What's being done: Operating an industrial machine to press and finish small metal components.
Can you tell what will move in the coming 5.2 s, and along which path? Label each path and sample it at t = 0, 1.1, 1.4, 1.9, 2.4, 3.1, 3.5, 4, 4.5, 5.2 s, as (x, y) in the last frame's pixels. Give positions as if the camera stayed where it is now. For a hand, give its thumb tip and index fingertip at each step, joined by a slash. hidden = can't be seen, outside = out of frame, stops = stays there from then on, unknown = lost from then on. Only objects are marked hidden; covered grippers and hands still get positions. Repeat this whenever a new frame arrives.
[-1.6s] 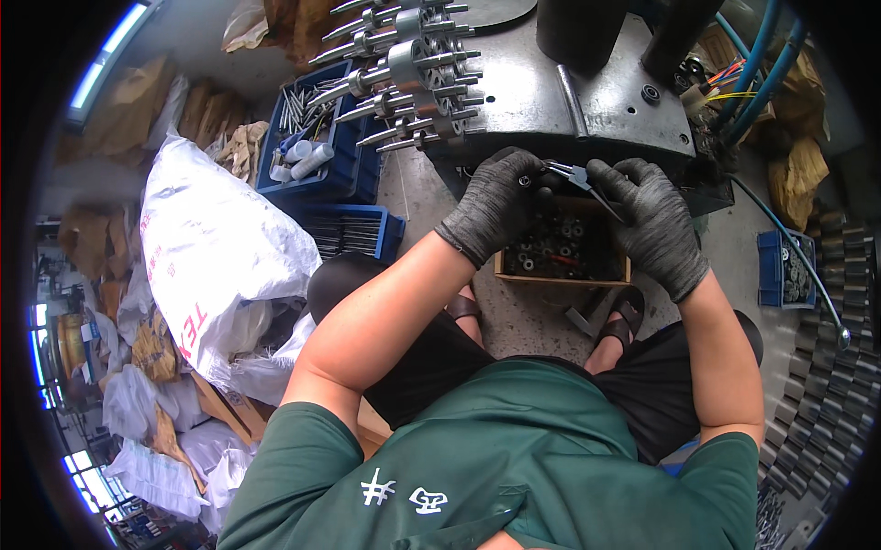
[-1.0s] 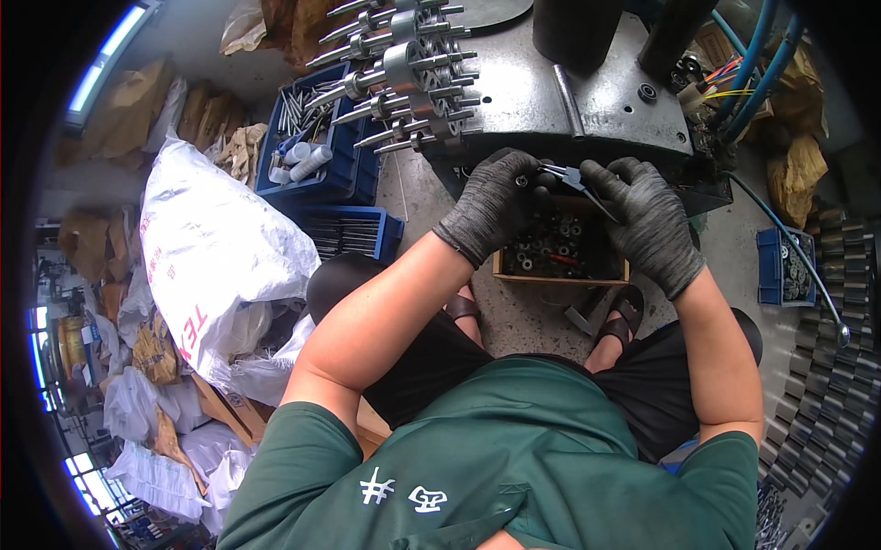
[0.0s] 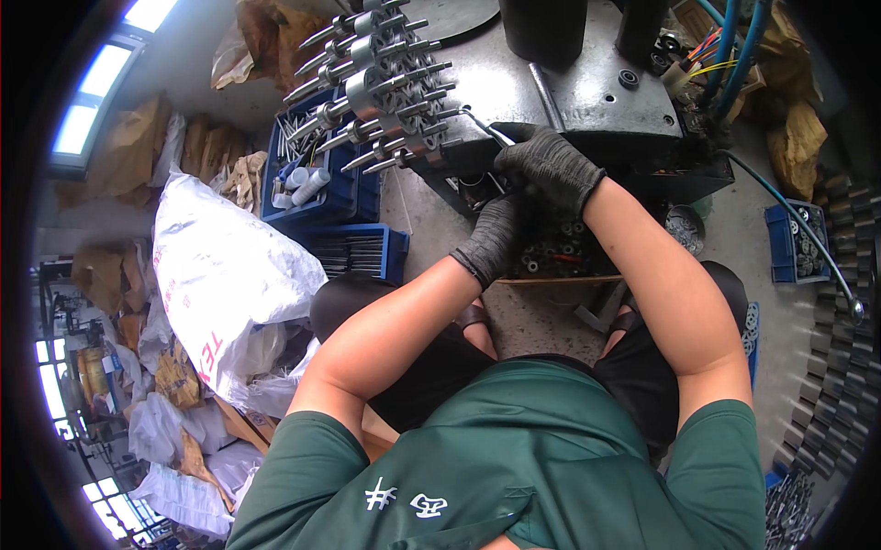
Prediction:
bent-nose snap ring pliers: (498, 136) (488, 141) (570, 127) (588, 154) (598, 165) (565, 201) (605, 162) (566, 180) (567, 184) (559, 161)
bunch of small retaining rings: hidden hidden hidden hidden (571, 203) (551, 196) (576, 200) (509, 182) stops
left hand: (535, 217)/(540, 206) (540, 205)/(548, 191) (531, 177)/(538, 175) (556, 195)/(561, 191) (562, 203)/(566, 192) (551, 208)/(556, 194) (566, 199)/(575, 199) (520, 169)/(520, 159) (519, 164)/(521, 163) (512, 160)/(517, 155)
right hand: (498, 164)/(488, 137) (476, 163)/(479, 148) (548, 161)/(545, 143) (571, 200)/(569, 182) (577, 200)/(579, 181) (565, 225)/(560, 207) (583, 200)/(583, 180) (597, 224)/(581, 160) (602, 218)/(579, 166) (580, 193)/(563, 142)

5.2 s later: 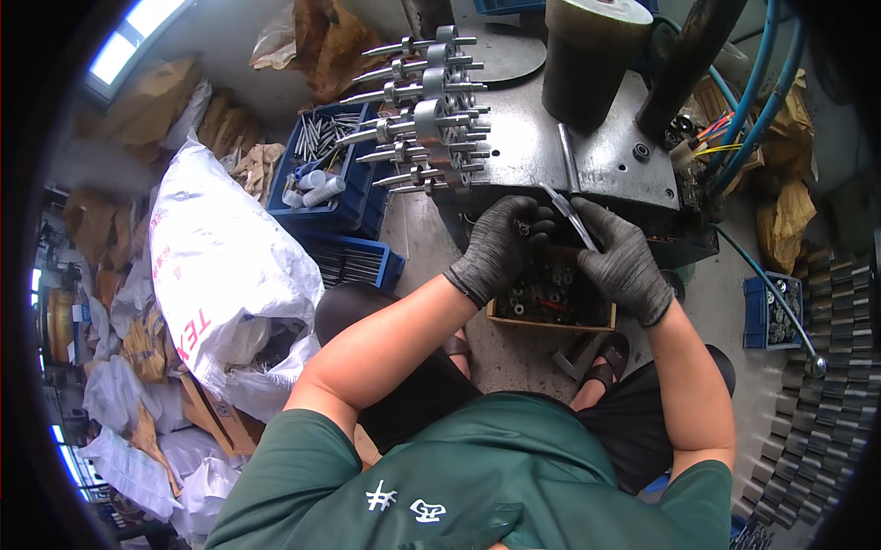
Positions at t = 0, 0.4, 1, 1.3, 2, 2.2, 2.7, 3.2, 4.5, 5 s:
bent-nose snap ring pliers: (571, 217) (530, 129) (513, 100) (509, 98) (504, 105) (495, 101) (563, 126) (612, 223) (590, 253) (593, 219)
bunch of small retaining rings: (523, 230) (531, 237) (542, 248) (547, 253) (544, 249) hidden hidden hidden (553, 239) (535, 233)
left hand: (529, 209)/(533, 204) (543, 239)/(550, 228) (548, 241)/(555, 232) (546, 246)/(555, 234) (550, 238)/(556, 233) (549, 235)/(555, 230) (545, 219)/(549, 214) (541, 214)/(541, 204) (550, 235)/(555, 227) (538, 224)/(548, 213)
right hand: (585, 248)/(577, 201) (526, 160)/(524, 126) (514, 132)/(502, 95) (508, 125)/(499, 92) (500, 133)/(495, 91) (492, 131)/(472, 109) (548, 156)/(555, 121) (605, 265)/(604, 215) (625, 280)/(600, 239) (609, 252)/(592, 209)

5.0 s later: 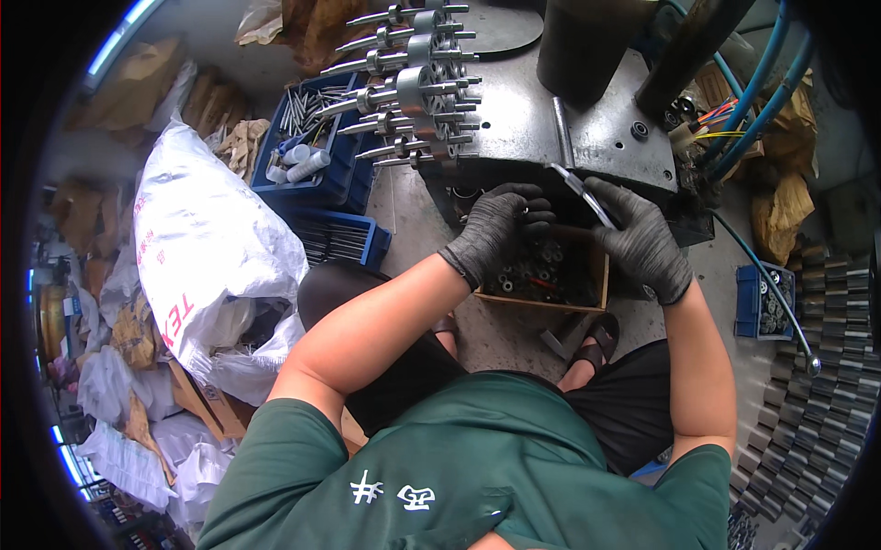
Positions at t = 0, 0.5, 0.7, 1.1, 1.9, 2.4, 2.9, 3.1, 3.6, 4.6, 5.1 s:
bent-nose snap ring pliers: (586, 197) (507, 107) (505, 99) (504, 95) (511, 92) (570, 194) (582, 211) (577, 212) (575, 212) (512, 121) (510, 113)
bunch of small retaining rings: (524, 209) (529, 216) (531, 219) (535, 225) hidden hidden (537, 195) (525, 195) (529, 196) (521, 218) (518, 227)
left hand: (529, 200)/(540, 189) (540, 220)/(551, 212) (542, 226)/(550, 212) (538, 219)/(548, 210) (538, 211)/(543, 206) (519, 187)/(521, 180) (531, 192)/(534, 190) (522, 180)/(529, 187) (527, 181)/(527, 185) (539, 217)/(545, 202) (533, 212)/(539, 203)
right hand: (603, 231)/(586, 187) (506, 137)/(505, 104) (498, 129)/(496, 95) (507, 128)/(496, 94) (517, 104)/(492, 111) (579, 236)/(583, 172) (613, 250)/(599, 197) (611, 249)/(594, 196) (607, 244)/(590, 199) (512, 149)/(510, 118) (515, 141)/(507, 110)

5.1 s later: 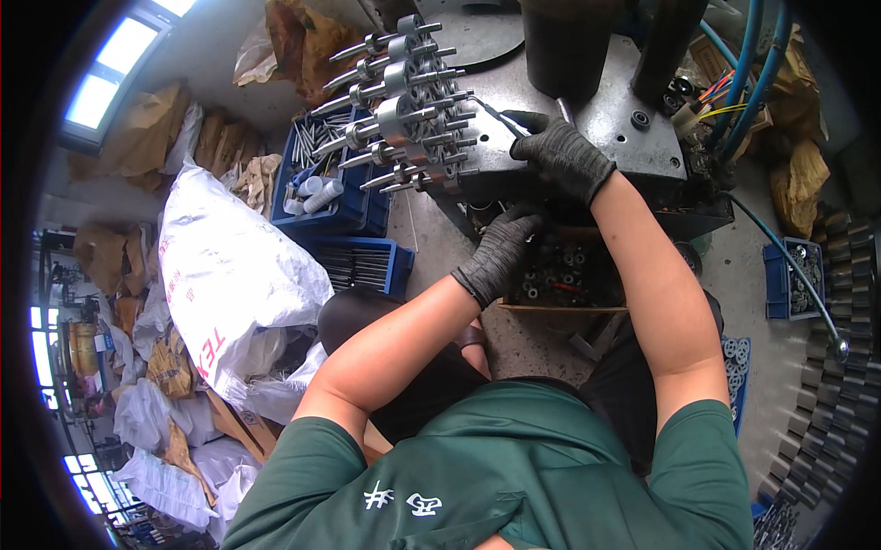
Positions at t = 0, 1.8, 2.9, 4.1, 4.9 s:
bent-nose snap ring pliers: (507, 122) (540, 140) (602, 198) (599, 199) (572, 211)
bunch of small retaining rings: (530, 236) hidden (577, 242) (525, 213) (530, 195)
left hand: (544, 220)/(549, 210) (535, 211)/(539, 194) (573, 238)/(577, 232) (532, 191)/(541, 192) (526, 197)/(532, 195)
right hand: (515, 151)/(504, 120) (541, 172)/(533, 151) (588, 241)/(590, 218) (596, 250)/(598, 188) (609, 239)/(584, 194)

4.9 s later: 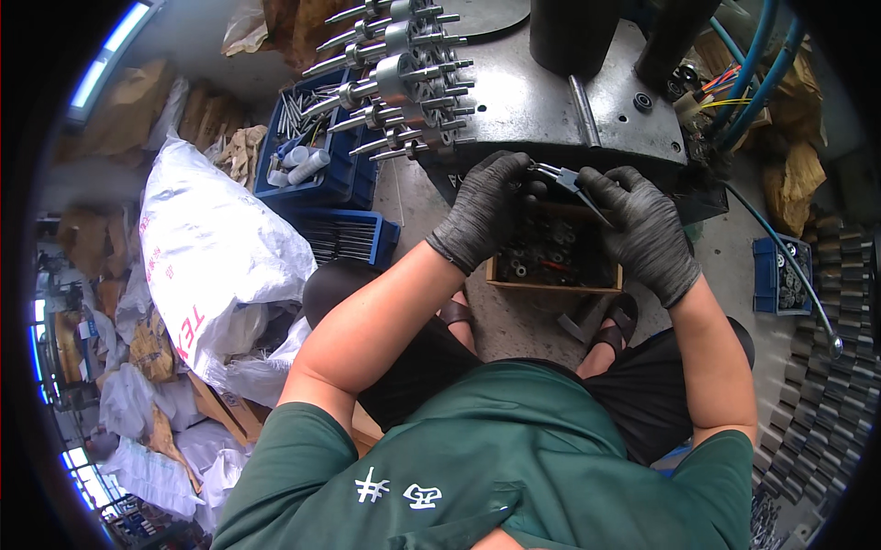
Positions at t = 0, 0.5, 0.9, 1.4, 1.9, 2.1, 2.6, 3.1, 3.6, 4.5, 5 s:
bent-nose snap ring pliers: (574, 186) (519, 115) (507, 104) (505, 103) (493, 104) (493, 119) (552, 110) (600, 182) (586, 196) stops
bunch of small retaining rings: (530, 168) hidden hidden hidden hidden hidden hidden hidden (540, 181) stops
left hand: (526, 169)/(531, 168) (541, 218)/(552, 198) (553, 222)/(561, 200) (552, 221)/(560, 194) (546, 219)/(556, 204) (543, 213)/(550, 203) (536, 192)/(545, 177) (535, 174)/(543, 165) (535, 170)/(538, 170) (537, 169)/(538, 177) (541, 169)/(540, 179)
right hand: (611, 218)/(587, 170) (525, 139)/(513, 122) (506, 123)/(498, 118) (513, 124)/(500, 119) (490, 116)/(486, 116) (489, 99)/(475, 122) (555, 127)/(548, 113) (608, 232)/(611, 172) (625, 235)/(606, 178) (624, 231)/(601, 180) (625, 233)/(600, 183)

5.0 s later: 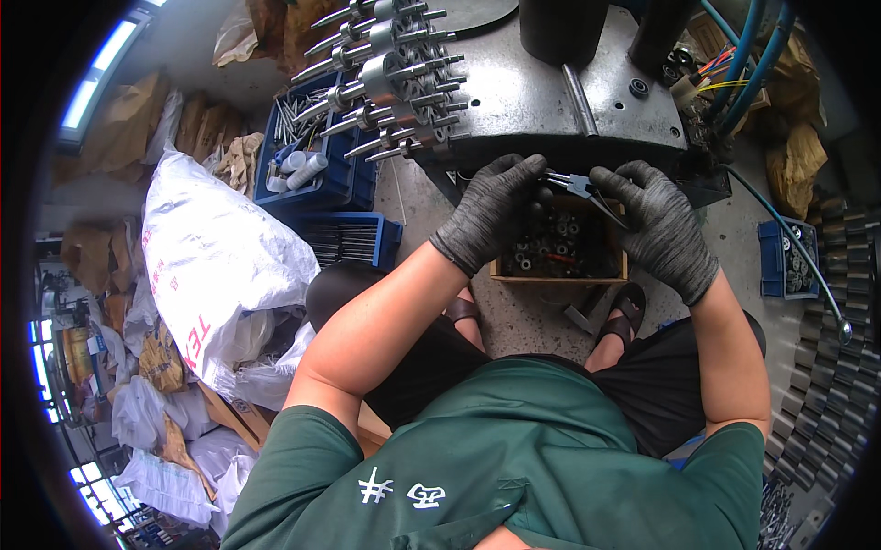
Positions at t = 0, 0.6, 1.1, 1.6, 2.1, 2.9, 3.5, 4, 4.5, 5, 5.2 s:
bent-nose snap ring pliers: (584, 188) (557, 74) (484, 18) (486, 13) (480, 15) (571, 70) (589, 164) (581, 168) (579, 168) (549, 105) (508, 62)
bunch of small retaining rings: (540, 179) hidden hidden hidden hidden hidden (540, 153) (537, 160) (534, 163) hidden hidden
left hand: (535, 162)/(535, 172) (564, 179)/(567, 167) (581, 171)/(589, 167) (588, 168)/(594, 166) (592, 167)/(593, 166) (549, 145)/(562, 143) (531, 146)/(536, 145) (530, 151)/(531, 152) (528, 150)/(531, 150) (538, 159)/(543, 142) (553, 171)/(561, 154)
right hand: (625, 222)/(597, 172) (570, 121)/(553, 83) (488, 55)/(482, 27) (498, 50)/(485, 20) (486, 55)/(478, 20) (575, 107)/(566, 90) (629, 195)/(603, 149) (620, 193)/(595, 153) (620, 193)/(593, 151) (569, 140)/(555, 101) (513, 96)/(508, 61)

